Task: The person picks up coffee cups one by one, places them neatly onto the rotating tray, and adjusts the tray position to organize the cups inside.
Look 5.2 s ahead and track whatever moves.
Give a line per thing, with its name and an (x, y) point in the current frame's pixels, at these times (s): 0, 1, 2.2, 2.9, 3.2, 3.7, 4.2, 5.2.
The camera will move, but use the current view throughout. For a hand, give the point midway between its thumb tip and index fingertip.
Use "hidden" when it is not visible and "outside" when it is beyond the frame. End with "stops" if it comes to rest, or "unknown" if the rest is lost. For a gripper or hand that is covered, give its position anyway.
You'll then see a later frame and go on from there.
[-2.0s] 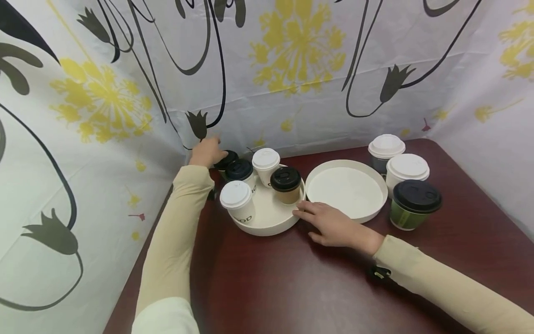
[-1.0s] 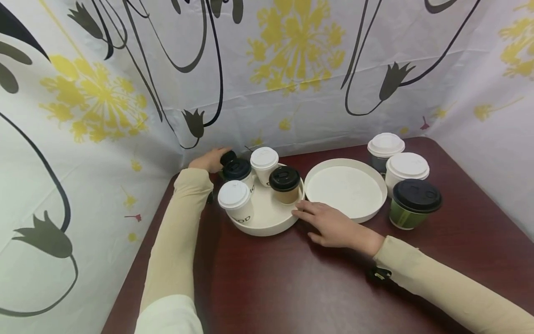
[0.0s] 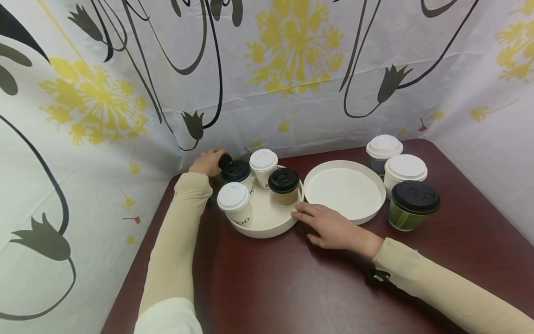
small green cup with black lid: (223, 164) (207, 166) (212, 150) (240, 157) (247, 162) (252, 168) (256, 176) (264, 197)
left hand: (229, 162) (216, 153) (222, 135) (249, 143) (256, 151) (263, 158) (267, 165) (277, 189)

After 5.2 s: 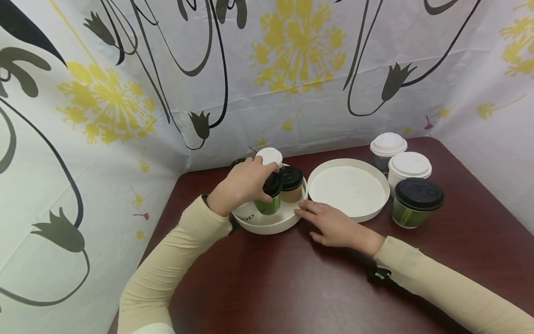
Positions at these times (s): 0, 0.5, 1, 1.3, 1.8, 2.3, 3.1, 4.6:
small green cup with black lid: (267, 194) (270, 201) (271, 204) stops
left hand: (280, 186) (282, 195) (283, 198) (283, 199) (283, 200) (282, 199) (280, 200) (287, 196)

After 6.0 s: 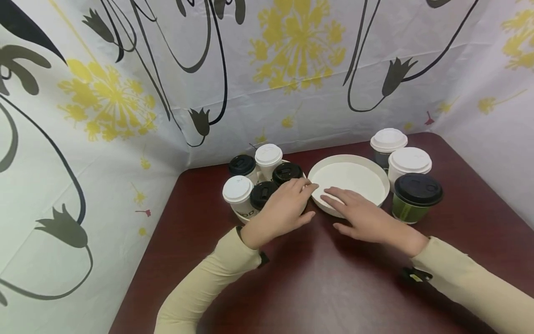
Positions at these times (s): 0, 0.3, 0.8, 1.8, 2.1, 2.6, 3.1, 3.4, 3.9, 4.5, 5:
large green cup with black lid: (415, 199) (415, 199) (415, 199) (409, 197) (410, 197) (407, 191) (388, 183) (371, 180) (352, 184) (346, 188) (347, 188)
left hand: (320, 199) (326, 209) (331, 216) (335, 219) stops
right hand: (333, 211) (357, 195) (404, 178) (413, 185) (415, 184) (412, 177) (390, 169) (373, 167) (353, 172) (345, 178) (352, 181)

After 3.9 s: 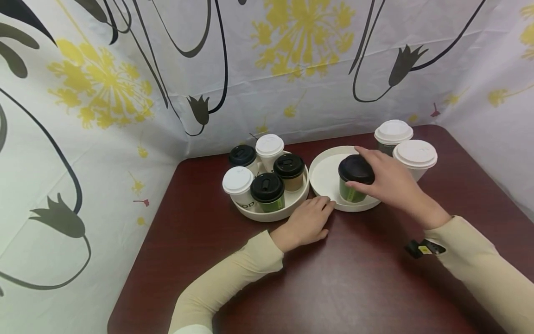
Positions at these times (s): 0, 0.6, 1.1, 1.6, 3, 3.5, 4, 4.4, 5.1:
large green cup with black lid: (355, 178) (349, 182) (351, 182) (351, 182) (348, 182) (342, 181) (338, 179) (335, 178) (331, 174)
left hand: (336, 216) (336, 216) (336, 217) (336, 217) (347, 225) (357, 232) (359, 231) (356, 229) (348, 224)
right hand: (357, 166) (348, 172) (356, 175) (379, 187) (385, 208) (380, 212) (374, 216) (374, 216) (383, 210)

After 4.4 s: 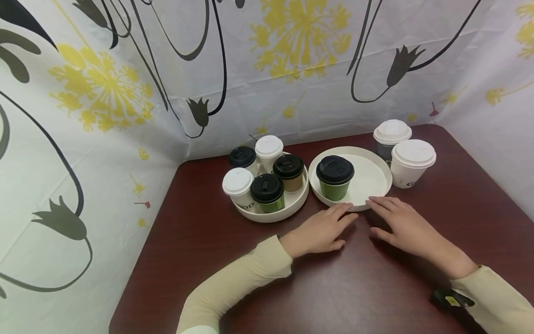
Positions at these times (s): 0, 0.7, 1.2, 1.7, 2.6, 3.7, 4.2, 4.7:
large green cup with black lid: (335, 178) (330, 175) (326, 172) (326, 170) (324, 167) stops
left hand: (356, 228) (348, 224) (342, 220) (346, 219) (358, 223) (354, 224) (352, 225) (351, 228)
right hand: (373, 216) (383, 210) (387, 207) (384, 211) (376, 218) (381, 206) (401, 173) (418, 155)

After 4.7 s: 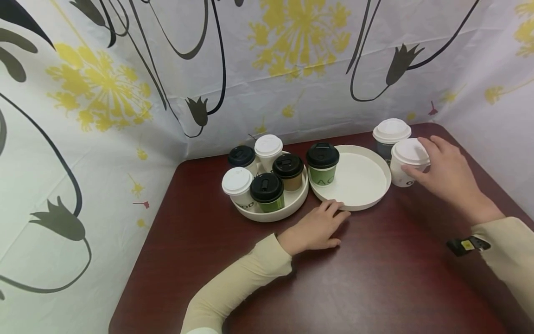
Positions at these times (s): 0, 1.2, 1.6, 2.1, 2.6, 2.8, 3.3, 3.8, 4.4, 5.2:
large white cup with white lid: (410, 163) (410, 164) (412, 165) (411, 163) (404, 160) (398, 161) (378, 167) (364, 177) (359, 179) (356, 181)
right hand: (417, 153) (418, 152) (421, 152) (420, 152) (413, 151) (407, 152) (387, 158) (372, 168) (366, 172) (363, 177)

